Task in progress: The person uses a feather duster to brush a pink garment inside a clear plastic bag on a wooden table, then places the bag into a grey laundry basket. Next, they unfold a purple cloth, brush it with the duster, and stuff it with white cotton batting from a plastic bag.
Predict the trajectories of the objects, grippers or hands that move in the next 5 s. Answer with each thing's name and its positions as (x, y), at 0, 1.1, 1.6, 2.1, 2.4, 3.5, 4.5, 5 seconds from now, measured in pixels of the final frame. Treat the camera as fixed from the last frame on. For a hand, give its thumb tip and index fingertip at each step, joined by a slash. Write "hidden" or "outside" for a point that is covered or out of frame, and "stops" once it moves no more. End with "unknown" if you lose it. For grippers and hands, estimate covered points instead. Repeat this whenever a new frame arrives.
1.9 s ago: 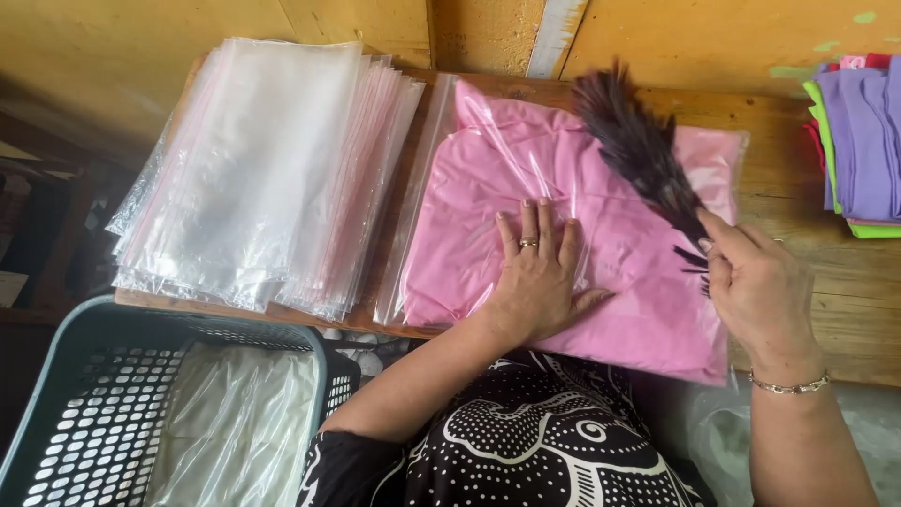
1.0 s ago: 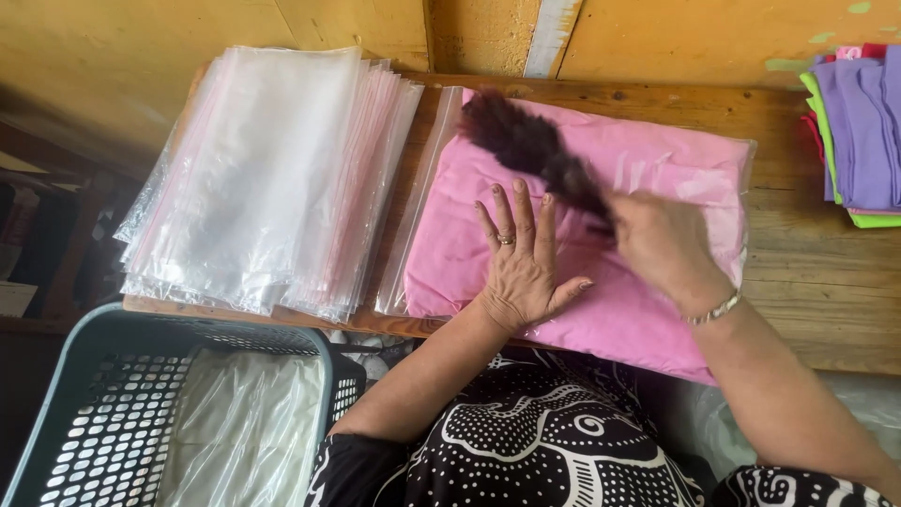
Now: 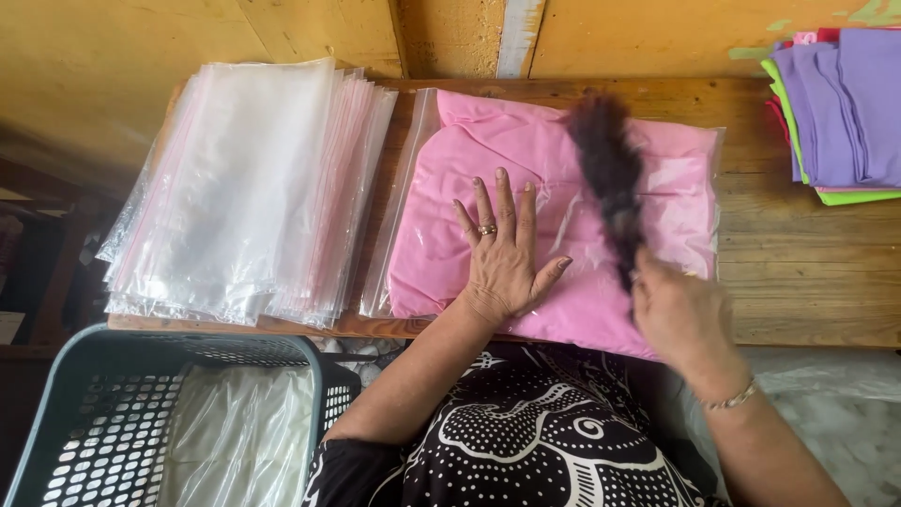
dark feather duster: (614, 190) (545, 244) (559, 242) (598, 231) (641, 218) (507, 213) (636, 204) (645, 183)
left hand: (567, 257)/(528, 185) (572, 255)/(528, 184) (565, 260)/(527, 212) (544, 249)/(523, 190) (555, 242)/(514, 186) (547, 254)/(500, 184) (563, 247)/(520, 186) (559, 247)/(512, 184)
right hand: (639, 274)/(634, 266) (585, 341)/(577, 307) (614, 337)/(606, 304) (640, 339)/(637, 309) (659, 312)/(657, 280) (550, 317)/(541, 297) (648, 310)/(650, 270) (650, 275)/(654, 239)

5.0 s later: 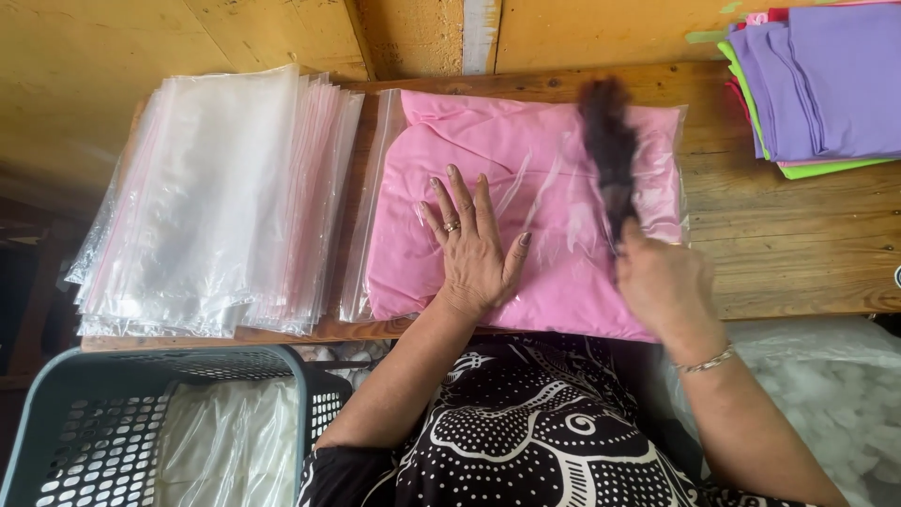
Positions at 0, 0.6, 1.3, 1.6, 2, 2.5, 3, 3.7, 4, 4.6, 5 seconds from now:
dark feather duster: (612, 166) (618, 161) (493, 245) (516, 138) (490, 138) (583, 154) (609, 166) (666, 168) (625, 247) (623, 298) (830, 300)
pink garment in clear plastic bag: (524, 215) (523, 214) (525, 212) (529, 217) (524, 213) (525, 210) (525, 211) (528, 219) (523, 220) (534, 207) (621, 161)
left hand: (531, 236)/(480, 176) (523, 236)/(472, 176) (518, 242)/(465, 177) (518, 245)/(465, 180) (513, 252)/(461, 181) (533, 227)/(488, 176) (516, 228)/(490, 179) (513, 239)/(469, 222) (510, 151)/(497, 134) (564, 136)/(531, 132) (557, 164)/(579, 129)
right hand: (624, 257)/(627, 221) (621, 252)/(623, 221) (553, 312)/(531, 287) (550, 202)/(546, 198) (544, 195)/(543, 191) (629, 234)/(629, 223) (643, 254)/(642, 232) (709, 244)/(701, 224) (745, 275)/(718, 251) (745, 335)/(717, 302) (736, 249)/(742, 208)

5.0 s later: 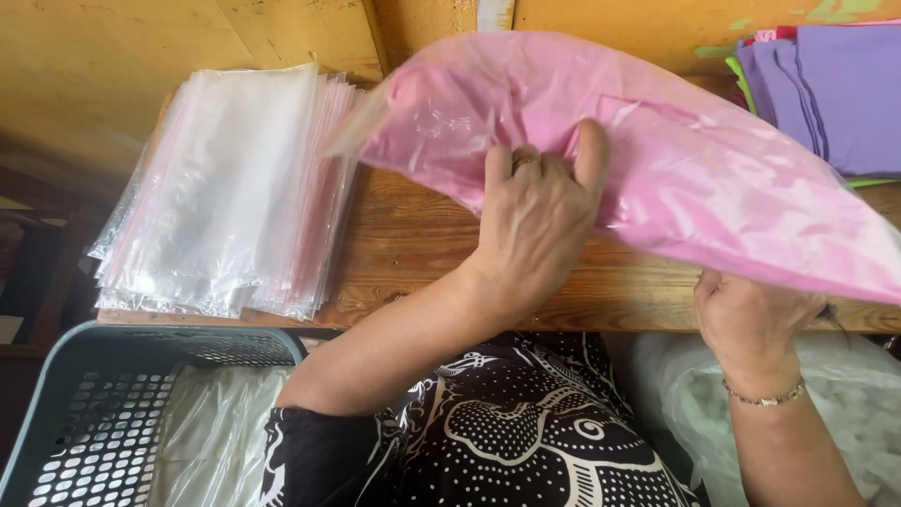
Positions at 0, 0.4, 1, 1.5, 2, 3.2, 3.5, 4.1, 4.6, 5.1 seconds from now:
dark feather duster: (824, 313) (597, 380) (506, 223) (493, 202) (640, 161) (657, 176) (486, 237) (499, 163) (548, 206) (518, 255)
pink garment in clear plastic bag: (619, 162) (551, 218) (552, 220) (551, 220) (541, 218) (538, 216) (548, 218) stops
left hand: (558, 162)/(580, 129) (566, 251)/(556, 186) (499, 218)/(477, 178) (512, 218)/(456, 161) (514, 225)/(463, 167) (504, 225)/(462, 168) (501, 228)/(454, 170) (503, 231)/(453, 171) (478, 217)/(444, 168) (497, 218)/(455, 167)
right hand: (734, 258)/(741, 219) (728, 411)/(687, 376) (573, 296)/(555, 266) (534, 294)/(524, 264) (629, 245)/(643, 231) (655, 261)/(663, 242) (530, 312)/(513, 273) (549, 223)/(549, 210) (598, 293)/(596, 268) (573, 316)/(566, 288)

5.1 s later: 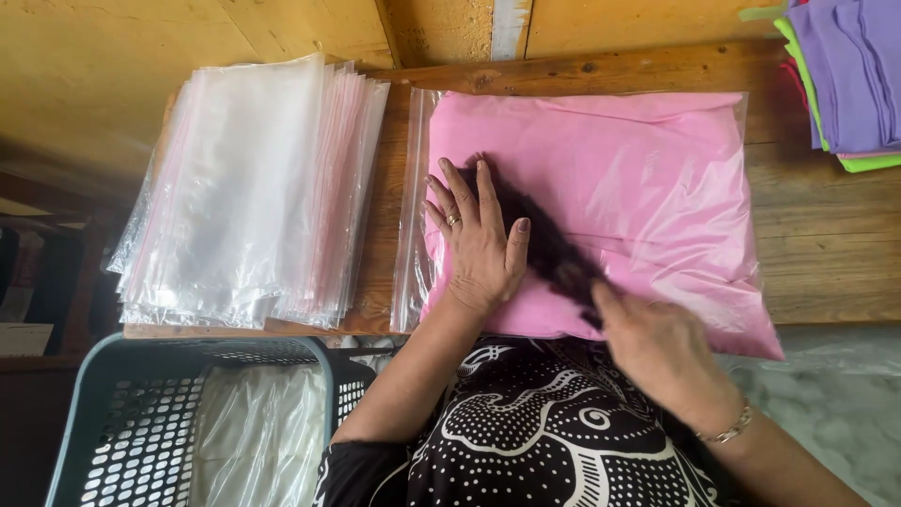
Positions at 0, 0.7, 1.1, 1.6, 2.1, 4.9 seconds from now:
dark feather duster: (546, 251) (646, 172) (519, 245) (632, 147) (548, 105) hidden
pink garment in clear plastic bag: (584, 218) (582, 218) (583, 221) (579, 235) (585, 237) outside
left hand: (525, 218)/(477, 162) (577, 269)/(542, 205) (580, 281)/(557, 259) (585, 290)/(557, 232) (584, 291)/(560, 218) outside
right hand: (607, 314)/(599, 285) (707, 263)/(701, 236) (614, 300)/(584, 273) (701, 219)/(682, 189) (633, 135)/(610, 127) (271, 415)/(287, 396)

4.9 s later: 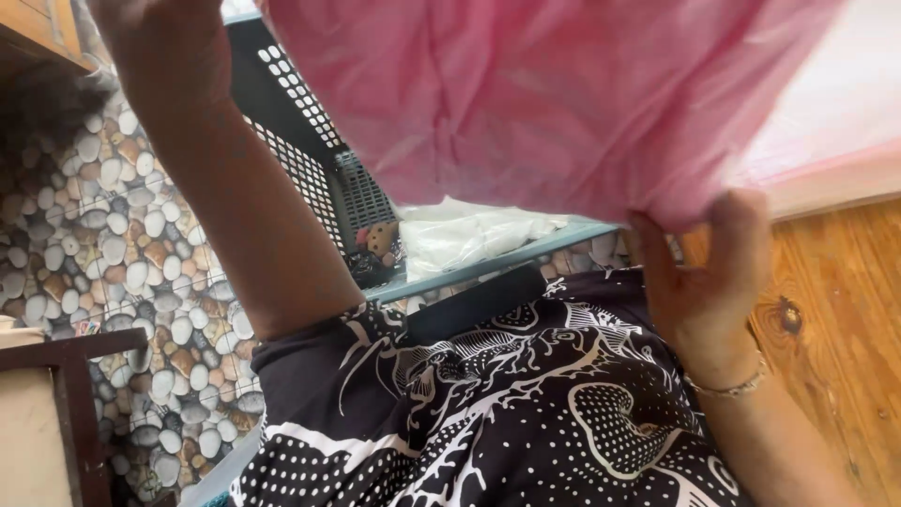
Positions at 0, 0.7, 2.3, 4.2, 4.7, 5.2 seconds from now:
pink garment in clear plastic bag: (542, 99) (466, 150) (484, 128) outside stops
left hand: (282, 32)/outside (391, 133)/(379, 119) (507, 229)/(508, 170) outside outside outside
right hand: (644, 210)/(695, 228) (560, 205)/(572, 196) (525, 230)/(556, 233) outside outside outside

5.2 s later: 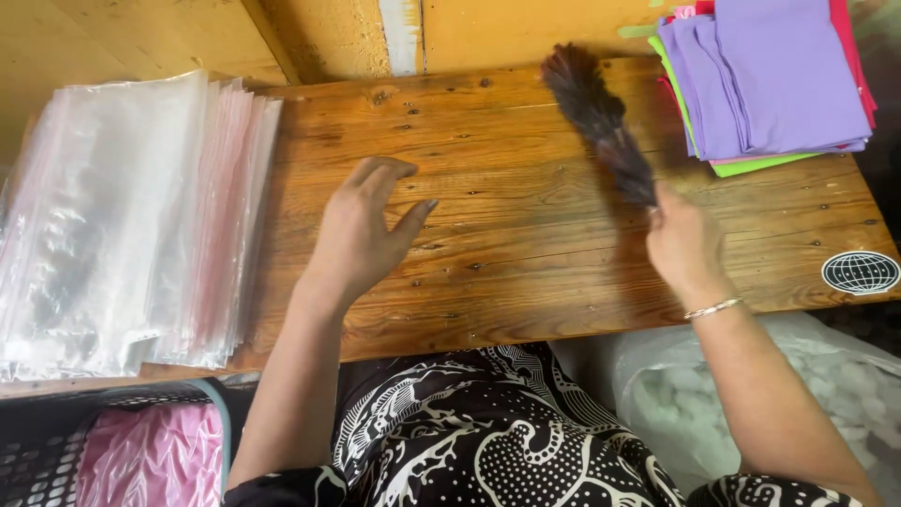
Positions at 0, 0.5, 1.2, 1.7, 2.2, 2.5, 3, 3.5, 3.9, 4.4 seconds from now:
dark feather duster: (608, 138) (605, 181) (662, 166) stops
purple cloth: (783, 76) (783, 76) (799, 63) (693, 101) (563, 132) (452, 171) (429, 176) (396, 185) (401, 186) (414, 188)
left hand: (426, 203)/(415, 169) (551, 178)/(547, 151) (654, 167)/(650, 162) (595, 166)/(579, 136) (447, 159)/(432, 112) (374, 233)/(332, 200) (472, 227)/(449, 190) (459, 230)/(455, 195) (442, 213)/(444, 199) (448, 241)/(446, 215)
right hand: (651, 213)/(642, 187) (679, 249)/(665, 215) (748, 131)/(754, 126) (726, 143)/(750, 130) (645, 187)/(674, 122) (646, 196)/(674, 154) (524, 236)/(540, 179) (521, 165)/(526, 139) (474, 170)/(480, 152) (647, 176)/(625, 139)

